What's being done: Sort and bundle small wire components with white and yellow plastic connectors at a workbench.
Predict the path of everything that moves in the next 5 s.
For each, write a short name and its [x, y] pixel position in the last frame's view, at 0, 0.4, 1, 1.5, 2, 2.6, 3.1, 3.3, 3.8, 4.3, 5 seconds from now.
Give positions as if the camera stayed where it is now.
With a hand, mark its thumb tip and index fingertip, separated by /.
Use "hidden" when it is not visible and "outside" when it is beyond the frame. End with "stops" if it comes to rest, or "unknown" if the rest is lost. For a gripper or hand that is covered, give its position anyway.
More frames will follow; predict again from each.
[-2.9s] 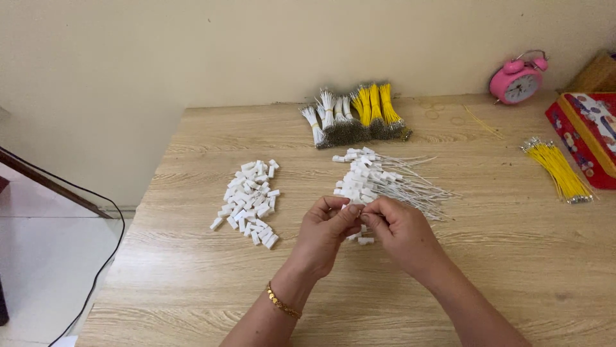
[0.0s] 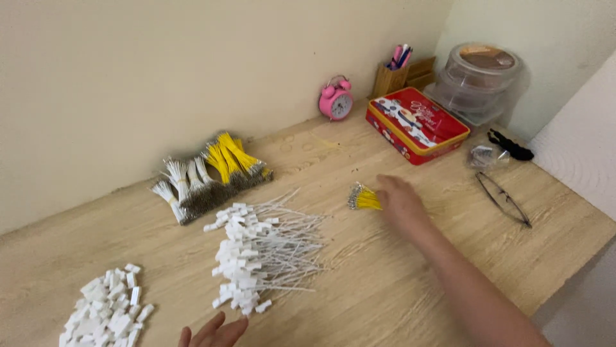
large bundle of yellow wires: [373, 200] [373, 202] [395, 218] stops
small bunch of yellow wires: hidden hidden [387, 185] [385, 187] [384, 185] [387, 188] [384, 189] [386, 191] [405, 160] [424, 158] [373, 207]
left hand: [239, 342]/[242, 320] outside/[256, 334] [382, 289]/[375, 242] [410, 245]/[395, 208] [412, 247]/[393, 211] [410, 243]/[393, 211] [412, 243]/[395, 214] [411, 244]/[395, 214] [411, 243]/[394, 215] [390, 227]/[388, 197] [348, 189]/[370, 175]
right hand: [380, 194]/[378, 179] [378, 200]/[385, 198] [391, 190]/[389, 193] [395, 194]/[389, 198] [392, 192]/[395, 196] [392, 196]/[393, 197] [389, 199]/[391, 199] [388, 200]/[391, 199] [403, 164]/[399, 169] [419, 166]/[410, 160] [376, 212]/[365, 217]

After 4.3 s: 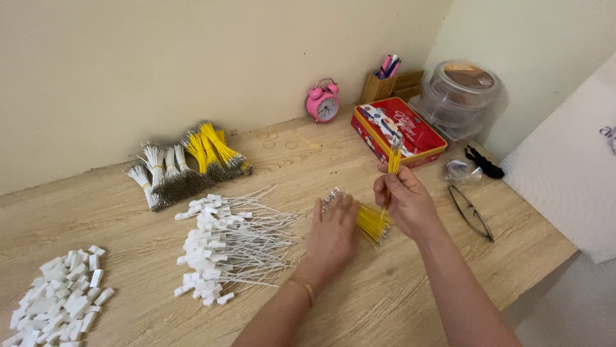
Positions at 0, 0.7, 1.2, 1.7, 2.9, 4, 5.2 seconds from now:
small bunch of yellow wires: [394, 166] [342, 209] [335, 217] [306, 228] [241, 259] [354, 202] [301, 224]
left hand: [357, 231]/[358, 201] [317, 187]/[340, 176] [335, 195]/[347, 187] [177, 278]/[179, 268] [193, 278]/[196, 265] [192, 279]/[199, 266] [279, 277]/[282, 273]
right hand: [389, 173]/[381, 167] [344, 214]/[334, 219] [332, 229]/[330, 236] [295, 239]/[296, 243] [226, 265]/[229, 280] [353, 194]/[341, 195] [295, 221]/[283, 222]

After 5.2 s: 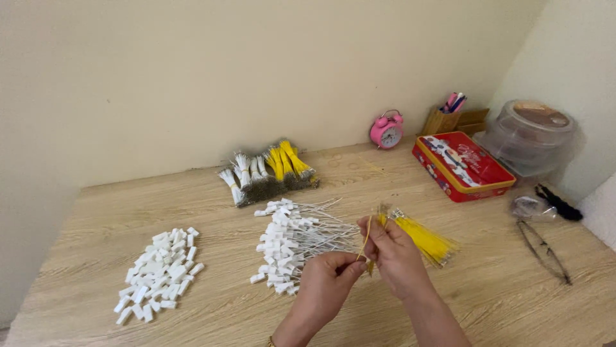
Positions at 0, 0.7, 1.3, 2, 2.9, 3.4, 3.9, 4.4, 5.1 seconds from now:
small bunch of yellow wires: [379, 227] [321, 262] [344, 242] [329, 254] [306, 250] [295, 255] [293, 260] [296, 262] [301, 265]
white connector with wire: hidden hidden hidden [269, 254] [252, 255] [258, 263] [266, 265] [273, 267] [282, 274]
left hand: [359, 268]/[361, 267] [293, 235]/[319, 214] [265, 265]/[269, 254] [273, 263]/[269, 244] [250, 252]/[251, 244] [248, 257]/[260, 249] [258, 260]/[268, 255] [265, 261]/[273, 258] [275, 267]/[280, 264]
right hand: [373, 224]/[361, 225] [326, 271]/[320, 276] [327, 249]/[331, 252] [315, 269]/[313, 257] [294, 264]/[292, 257] [288, 267]/[286, 260] [287, 274]/[284, 265] [287, 273]/[291, 269] [293, 276]/[294, 267]

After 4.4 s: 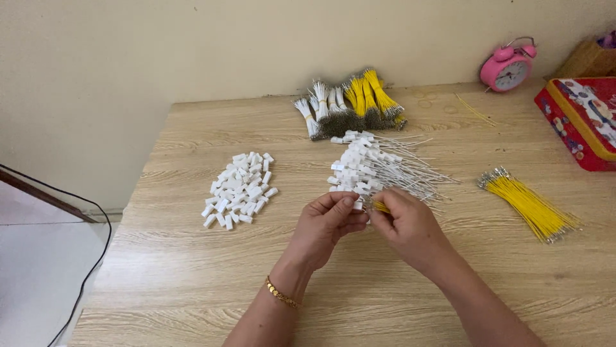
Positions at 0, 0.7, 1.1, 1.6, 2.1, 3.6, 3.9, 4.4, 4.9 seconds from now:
small bunch of yellow wires: [380, 205] [386, 208] [389, 217] [426, 197] [409, 199] [401, 214] [393, 220] [389, 218] [384, 224]
white connector with wire: [358, 205] [368, 214] [365, 214] [351, 246] [352, 263] stops
white connector with wire: hidden hidden hidden hidden hidden [363, 214] [363, 222] [362, 219] [365, 228]
left hand: [348, 199]/[355, 197] [358, 206]/[362, 204] [352, 207]/[358, 205] [345, 245]/[351, 243] [327, 185]/[332, 175] [350, 212]/[356, 207] [352, 212]/[358, 212] [348, 210]/[354, 212] [355, 217]/[355, 220]
right hand: [370, 214]/[373, 210] [376, 218]/[378, 209] [373, 225]/[376, 217] [424, 189]/[412, 191] [391, 207]/[396, 209] [382, 227]/[383, 219] [374, 230]/[377, 225] [379, 226]/[378, 223] [377, 231]/[376, 229]

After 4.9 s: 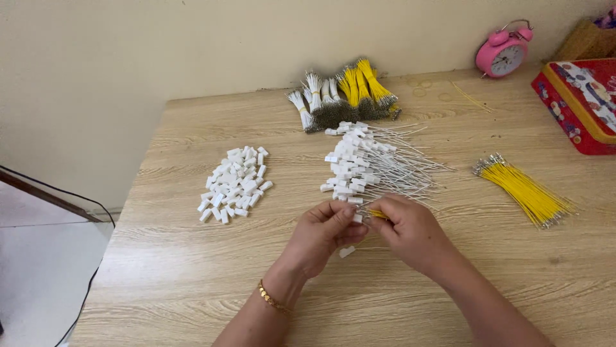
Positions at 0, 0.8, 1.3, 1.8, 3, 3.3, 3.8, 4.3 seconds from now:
small bunch of yellow wires: [377, 214] [398, 192] [378, 200] [387, 200] [379, 200] [376, 201] [378, 197] [378, 195]
white connector with wire: [358, 218] [336, 270] stops
white connector with wire: hidden [343, 193] [355, 201] stops
left hand: [349, 208]/[349, 211] [341, 199]/[343, 190] [350, 202]/[354, 201] [346, 201]/[351, 196] stops
right hand: [371, 220]/[370, 219] [391, 194]/[391, 203] [371, 212]/[371, 214] [371, 207]/[373, 210] [372, 210]/[371, 210] [370, 210]/[370, 208] [370, 205]/[371, 206] [373, 203]/[373, 205]

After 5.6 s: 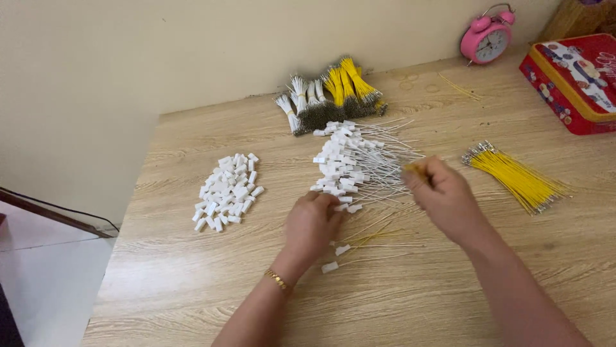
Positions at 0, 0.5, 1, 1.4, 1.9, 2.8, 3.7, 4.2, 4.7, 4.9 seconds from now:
small bunch of yellow wires: [414, 171] [396, 179] [391, 190] [396, 189] [400, 190] [400, 192] [390, 196] [380, 198] [374, 199] [370, 201]
white connector with wire: [354, 208] [354, 208] [354, 208] [354, 208] [350, 204] [343, 197] [337, 207] stops
left hand: [341, 216]/[337, 205] [349, 203]/[351, 195] [345, 203]/[342, 199] [349, 208]/[351, 204] [368, 220]/[363, 208] [354, 216]/[351, 208] [342, 195]/[352, 198] stops
right hand: [407, 173]/[413, 183] [389, 180]/[385, 186] [383, 197]/[382, 202] [386, 201]/[384, 198] [390, 205]/[386, 200] [383, 205]/[384, 204] [374, 206]/[369, 202] [370, 209]/[369, 211] [364, 209]/[365, 211] [362, 211]/[362, 212]

